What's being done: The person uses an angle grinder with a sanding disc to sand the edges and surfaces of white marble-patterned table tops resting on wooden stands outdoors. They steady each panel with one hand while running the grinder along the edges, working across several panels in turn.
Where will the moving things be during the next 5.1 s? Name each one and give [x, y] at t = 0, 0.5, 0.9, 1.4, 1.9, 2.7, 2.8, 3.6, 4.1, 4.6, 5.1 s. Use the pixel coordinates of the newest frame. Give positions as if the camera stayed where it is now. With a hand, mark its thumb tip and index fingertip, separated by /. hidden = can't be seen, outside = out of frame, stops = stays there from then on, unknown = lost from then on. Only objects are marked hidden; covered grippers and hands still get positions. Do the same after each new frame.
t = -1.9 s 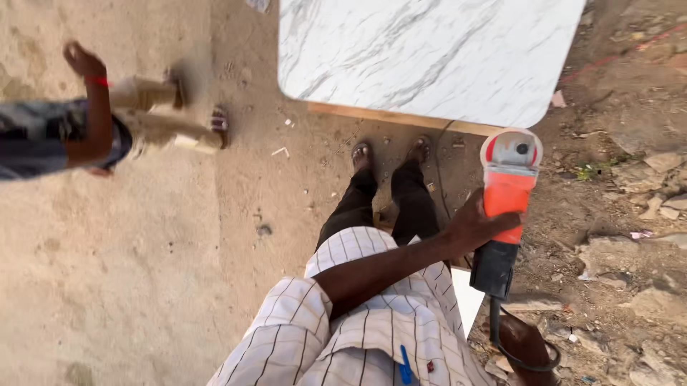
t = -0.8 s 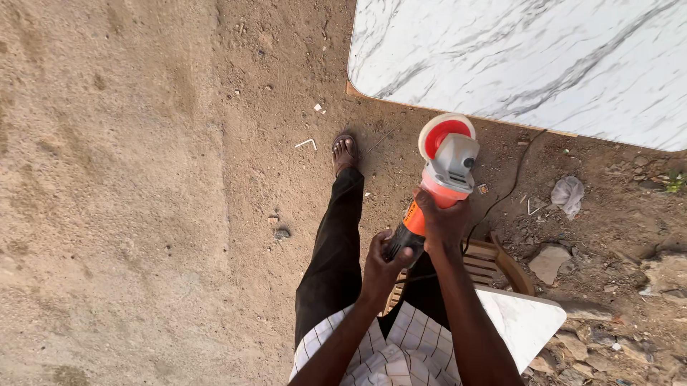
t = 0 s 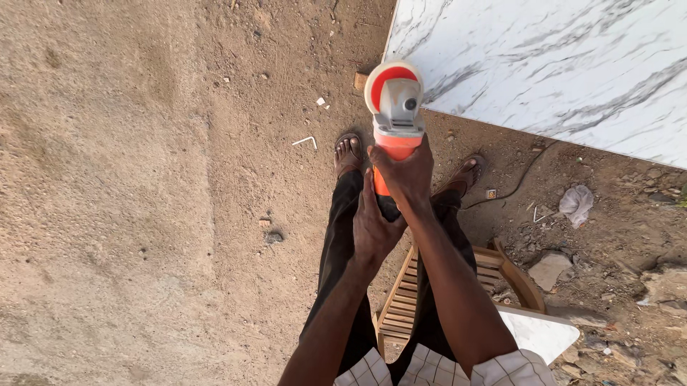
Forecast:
orange and black angle grinder: [396, 145] [394, 154] [395, 143] [392, 158] [451, 186] [398, 164] [404, 167] [377, 147] [469, 209] outside outside
left hand: [414, 205]/[362, 166] [415, 214]/[367, 175] [417, 204]/[367, 166] [416, 215]/[368, 180] [456, 241]/[418, 202] [425, 223]/[375, 187] [429, 226]/[380, 190] [408, 207]/[354, 173] [385, 275]/[381, 256] outside [471, 375]/[458, 339]
right hand: [370, 145]/[394, 124] [369, 155]/[392, 136] [370, 143]/[393, 123] [368, 161]/[392, 140] [428, 184]/[453, 165] [378, 169]/[403, 149] [384, 172]/[409, 152] [356, 152]/[385, 129] [451, 203]/[473, 181] outside outside

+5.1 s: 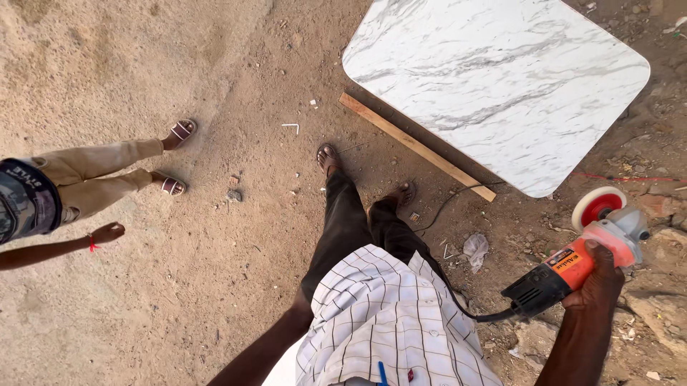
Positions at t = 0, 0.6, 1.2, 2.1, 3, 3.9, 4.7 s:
orange and black angle grinder: [580, 258] [579, 237] [596, 227] [573, 242] [480, 202] [383, 161] [342, 117]
blue smartphone: hidden [296, 304] [308, 223] [313, 323] [296, 267] hidden hidden
left hand: [337, 300]/[338, 277] [308, 327]/[297, 302] [261, 241]/[339, 206] [322, 322]/[324, 303] [305, 286]/[297, 264] [323, 238]/[303, 203] [350, 163]/[325, 138]
right hand: [591, 246]/[591, 236] [590, 221]/[589, 212] [612, 208]/[602, 201] [585, 225]/[585, 218] [480, 184]/[484, 175] [368, 150]/[381, 143] [326, 114]/[341, 110]

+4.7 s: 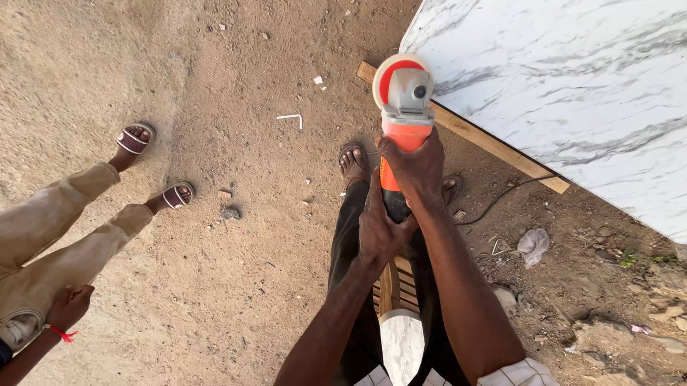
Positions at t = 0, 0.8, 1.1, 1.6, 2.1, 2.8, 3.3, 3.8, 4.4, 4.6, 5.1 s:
orange and black angle grinder: [405, 138] [400, 138] [422, 171] [399, 135] [449, 198] [401, 152] [452, 197] [522, 235] [405, 159] [410, 159] [480, 214]
left hand: [421, 214]/[374, 168] [419, 210]/[372, 166] [433, 238]/[388, 193] [418, 207]/[373, 162] [452, 259]/[415, 216] [418, 221]/[374, 178] [458, 259]/[422, 212] [510, 291]/[483, 245] [425, 227]/[377, 187] [429, 225]/[383, 182] [475, 276]/[440, 230]
right hand: [381, 141]/[401, 126] [374, 141]/[402, 123] [395, 171]/[420, 153] [377, 137]/[401, 122] [430, 196]/[452, 182] [383, 154]/[412, 136] [433, 197]/[458, 185] [506, 229]/[525, 219] [387, 164]/[416, 141] [391, 161]/[418, 145] [464, 212]/[483, 200]

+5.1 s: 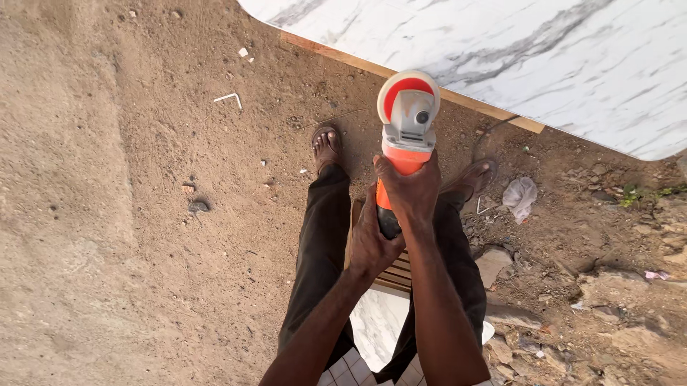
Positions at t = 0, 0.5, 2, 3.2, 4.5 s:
orange and black angle grinder: [405, 160] [500, 196] [522, 207] [499, 167] [480, 153]
left hand: [411, 231]/[370, 185] [481, 258]/[454, 205] [513, 266]/[481, 216] [515, 229]/[461, 191] [511, 212]/[451, 183]
right hand: [377, 159]/[402, 143] [478, 188]/[499, 176] [509, 204]/[528, 192] [475, 173]/[499, 151] [458, 164]/[479, 137]

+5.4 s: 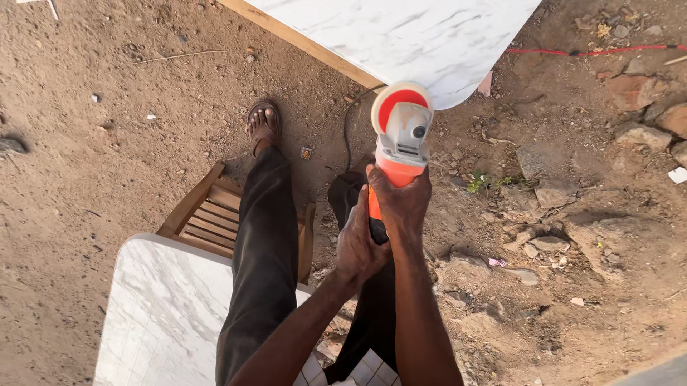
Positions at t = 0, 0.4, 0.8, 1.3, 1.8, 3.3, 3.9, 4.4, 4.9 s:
orange and black angle grinder: [397, 169] [455, 183] [272, 76] [304, 100] [377, 158] [414, 182] [330, 140] [439, 194] [364, 160]
left hand: [399, 231]/[360, 186] [432, 247]/[411, 191] [309, 156]/[245, 112] [325, 177]/[274, 130] [382, 221]/[342, 176] [402, 240]/[374, 193] [357, 211]/[305, 169] [419, 253]/[396, 203] [381, 225]/[333, 184]
right hand: [370, 169]/[392, 153] [433, 179]/[447, 169] [232, 79]/[265, 52] [268, 100]/[299, 79] [350, 155]/[377, 138] [390, 178]/[412, 165] [308, 146]/[344, 125] [417, 186]/[435, 176] [345, 164]/[371, 145]

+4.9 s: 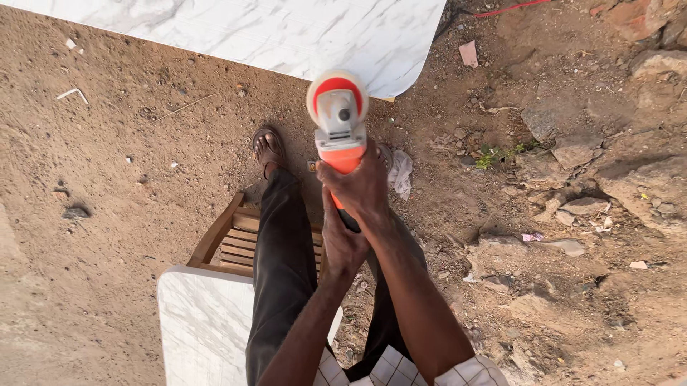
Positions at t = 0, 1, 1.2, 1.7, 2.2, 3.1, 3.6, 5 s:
orange and black angle grinder: [342, 157] [492, 214] [469, 212] [217, 119] [231, 119] [463, 175] [514, 109] [502, 117]
left hand: [376, 216]/[323, 186] [132, 63]/outside [206, 91]/[213, 38] [261, 183]/[200, 149] [267, 186]/[213, 146] [454, 242]/[421, 184] [518, 203]/[460, 140] [540, 166]/[474, 140]
right hand: [321, 165]/[344, 141] [492, 203]/[504, 186] [468, 196]/[482, 177] [184, 132]/[213, 100] [197, 128]/[223, 103] [439, 172]/[457, 161] [483, 117]/[503, 97] [467, 137]/[479, 106]

